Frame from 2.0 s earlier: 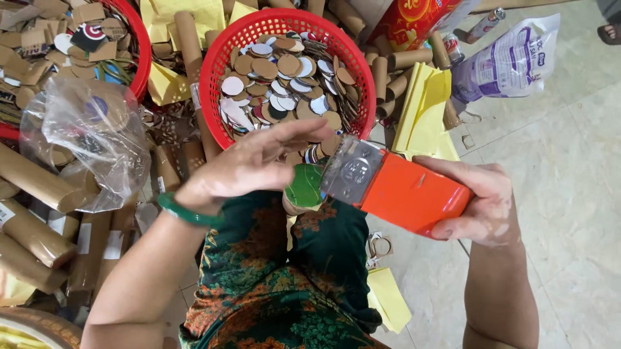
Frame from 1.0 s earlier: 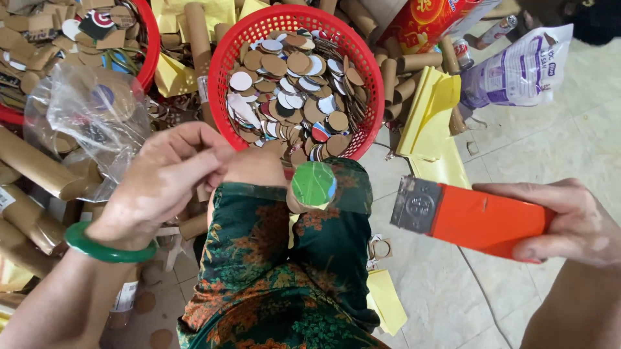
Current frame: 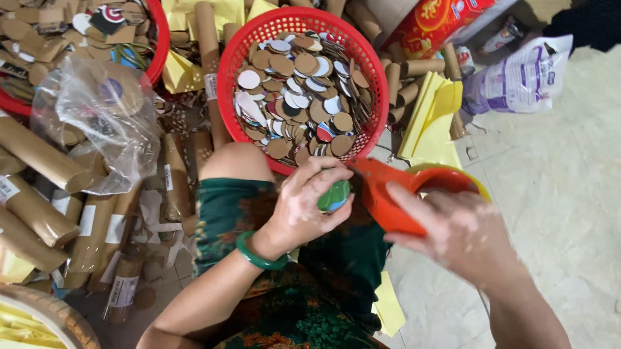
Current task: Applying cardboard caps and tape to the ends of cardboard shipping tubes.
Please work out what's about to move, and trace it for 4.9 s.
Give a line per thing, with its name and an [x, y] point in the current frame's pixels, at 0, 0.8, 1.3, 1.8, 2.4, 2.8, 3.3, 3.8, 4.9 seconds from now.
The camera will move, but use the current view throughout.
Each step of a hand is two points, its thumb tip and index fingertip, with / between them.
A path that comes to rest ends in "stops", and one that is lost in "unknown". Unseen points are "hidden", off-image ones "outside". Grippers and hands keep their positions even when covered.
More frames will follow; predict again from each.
orange tape dispenser: [408, 199] [389, 173] [396, 168] [391, 165] [380, 164] [378, 159] [375, 159] [298, 179] [277, 178]
green-capped cardboard tube: [330, 197] [285, 174] [235, 164] [172, 108] [227, 169] [41, 33] stops
long cardboard tube with yellow paper inside: [212, 78] [212, 78] [212, 78] [212, 78] [212, 78] [212, 78] [212, 78] [212, 78] [152, 98]
left hand: [349, 193]/[344, 170] [308, 167]/[286, 137] [256, 192]/[215, 133] [217, 143]/[136, 95] [231, 170]/[179, 125] [166, 131]/[129, 101] [192, 142]/[189, 121] [209, 180]/[194, 174] [213, 166]/[192, 164]
right hand: [397, 245]/[397, 190] [394, 203]/[405, 159] [404, 195]/[416, 152] [400, 192]/[412, 151] [387, 188]/[399, 145] [383, 184]/[396, 142] [382, 183]/[393, 143] [321, 204]/[307, 188] [297, 209]/[287, 166]

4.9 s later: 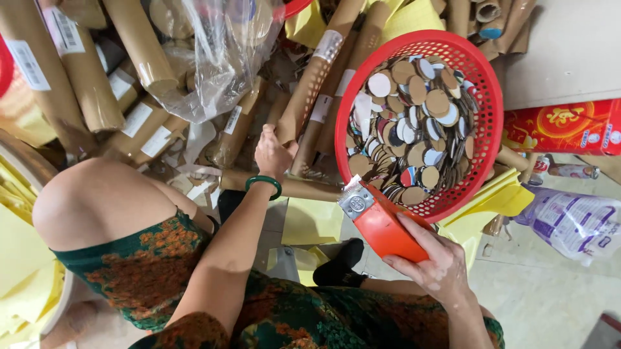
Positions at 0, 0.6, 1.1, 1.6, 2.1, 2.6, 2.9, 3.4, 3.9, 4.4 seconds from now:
orange tape dispenser: [383, 221] [413, 258] [552, 284] outside [579, 327] [562, 296] [549, 281] [559, 288] [581, 330] outside
long cardboard tube with yellow paper inside: [317, 70] [316, 21] [390, 28] [468, 228] outside outside stops
brown cardboard disc cap: hidden hidden hidden hidden hidden hidden hidden [393, 130] [523, 254] [507, 332]
left hand: [293, 142]/[274, 128] [265, 33]/[271, 19] outside [505, 150]/[485, 147] [455, 315]/[458, 294] [447, 156]/[440, 149] [378, 145]/[384, 130] [400, 164]/[394, 134] [509, 288]/[528, 233] outside/[530, 313]
right hand: [386, 262]/[403, 219] [411, 294]/[443, 255] [553, 324]/[580, 292] outside outside/[618, 341] [545, 327]/[595, 306] [538, 315]/[585, 296] [547, 319]/[596, 298] outside/[616, 346] outside

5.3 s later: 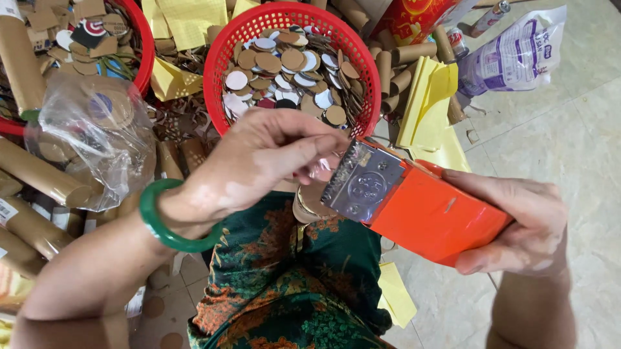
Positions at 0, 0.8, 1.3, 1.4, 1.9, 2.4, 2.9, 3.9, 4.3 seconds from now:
orange tape dispenser: [417, 206] [402, 211] [433, 203] [447, 200] [415, 234] [418, 223] [400, 220] [363, 187] [323, 181]
long cardboard tube with yellow paper inside: [309, 206] [303, 199] [327, 224] [325, 223] [316, 219] [307, 215] [308, 208] [281, 190] [297, 218]
brown cardboard disc cap: [315, 197] [315, 197] [335, 220] [335, 218] [326, 215] [319, 212] [312, 200] [285, 172] [312, 220]
left hand: [328, 145]/[341, 146] [284, 180]/[288, 163] [340, 254]/[358, 197] [327, 253]/[348, 196] [325, 175]/[339, 170] [266, 192]/[272, 189] [345, 198]/[325, 170] [260, 183]/[262, 162] [273, 193]/[284, 200]
right hand: [462, 265]/[462, 173] [428, 239]/[406, 188] [435, 250]/[438, 182] [464, 246]/[478, 177] [471, 309]/[465, 199] [445, 250]/[424, 201] [390, 272]/[385, 207] [366, 230]/[385, 177] [337, 225]/[346, 168]

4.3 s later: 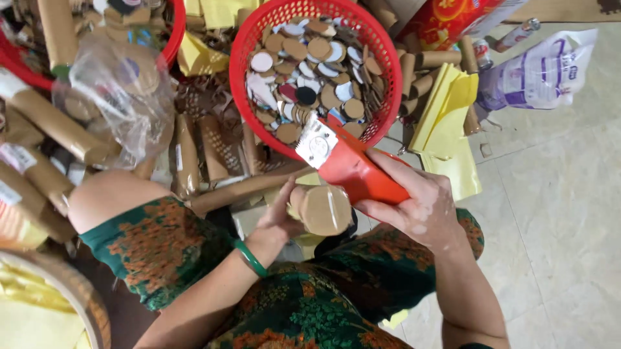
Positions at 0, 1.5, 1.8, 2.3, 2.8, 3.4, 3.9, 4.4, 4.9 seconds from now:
orange tape dispenser: [351, 163] [438, 171] [439, 168] [450, 162] [427, 155] [445, 149] [443, 178] [441, 220] [508, 254]
long cardboard tube with yellow paper inside: [312, 206] [268, 127] [319, 175] [358, 202] [341, 190] stops
brown cardboard disc cap: hidden hidden hidden hidden hidden [321, 80] [346, 186] [359, 176] [359, 176]
left hand: [293, 178]/[301, 187] [305, 172]/[286, 143] [337, 196]/[323, 152] [353, 234]/[370, 175] [294, 115]/[296, 102] [302, 65]/[307, 73] [347, 161]/[350, 154] [368, 140]/[392, 132] [230, 145]/[239, 148]
right hand: [359, 207]/[375, 152] [437, 205]/[470, 162] [439, 203]/[472, 157] [448, 195]/[483, 151] [427, 188]/[457, 145] [442, 180]/[475, 139] [443, 219]/[482, 165] [483, 290]/[496, 202] [570, 299]/[530, 219]

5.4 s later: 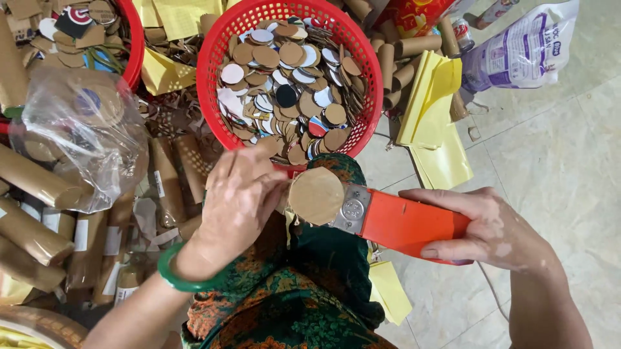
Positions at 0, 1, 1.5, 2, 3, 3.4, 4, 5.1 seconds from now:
orange tape dispenser: [403, 221] [429, 220] [482, 216] [391, 216] [373, 169] [369, 156] [343, 150] [270, 170]
long cardboard tube with yellow paper inside: [306, 202] [305, 205] [305, 205] [294, 197] [298, 199] [318, 207] [298, 216] [298, 216]
brown cardboard disc cap: [316, 195] [316, 195] [316, 195] [307, 198] [303, 201] [311, 221] hidden hidden
left hand: [288, 186]/[284, 160] [323, 180]/[345, 142] [213, 171]/[228, 171] [299, 207]/[296, 158] [321, 203]/[318, 179] [333, 220]/[327, 201] [275, 190]/[268, 185] [179, 181]/[162, 165]
right hand: [426, 254]/[409, 197] [485, 296]/[479, 186] [530, 251]/[496, 184] [412, 242]/[388, 190] [373, 209]/[381, 154] [378, 197]/[384, 138] [357, 186]/[355, 140] [293, 195]/[281, 173]

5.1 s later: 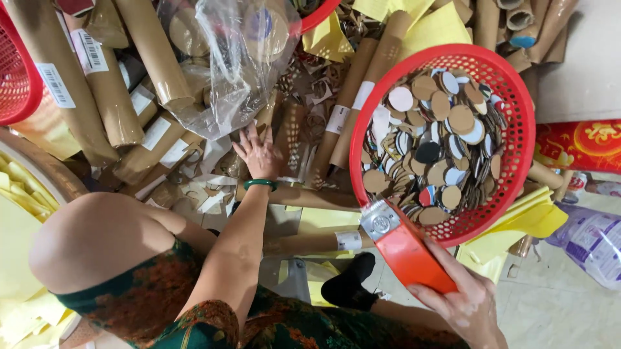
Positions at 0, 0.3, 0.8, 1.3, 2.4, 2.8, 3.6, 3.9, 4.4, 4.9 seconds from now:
orange tape dispenser: [406, 247] [407, 239] [411, 240] [542, 285] [560, 337] [490, 281] [456, 243] [468, 258] [513, 290] [569, 331]
short taped cardboard tube: [262, 121] [267, 125] [298, 114] [416, 157] [374, 266] [313, 258] stops
open cardboard tube with white label: [340, 114] [340, 114] [340, 114] [340, 114] [340, 114] [340, 114] [345, 100] [342, 96] [417, 135] [455, 289]
left hand: [271, 147]/[270, 125] [268, 144]/[265, 123] [308, 145]/[286, 124] [437, 222]/[437, 173] [412, 317]/[419, 277] [340, 156]/[338, 154] [328, 166]/[310, 131] [322, 158]/[307, 133] [407, 204]/[412, 139] [406, 302]/[429, 256]
right hand: [412, 289]/[421, 265] [416, 280]/[417, 267] [416, 281]/[438, 240] [517, 323]/[578, 300] outside [485, 312]/[512, 293] [459, 282]/[492, 246] [469, 295]/[504, 258] [501, 330]/[548, 302] outside/[603, 343]

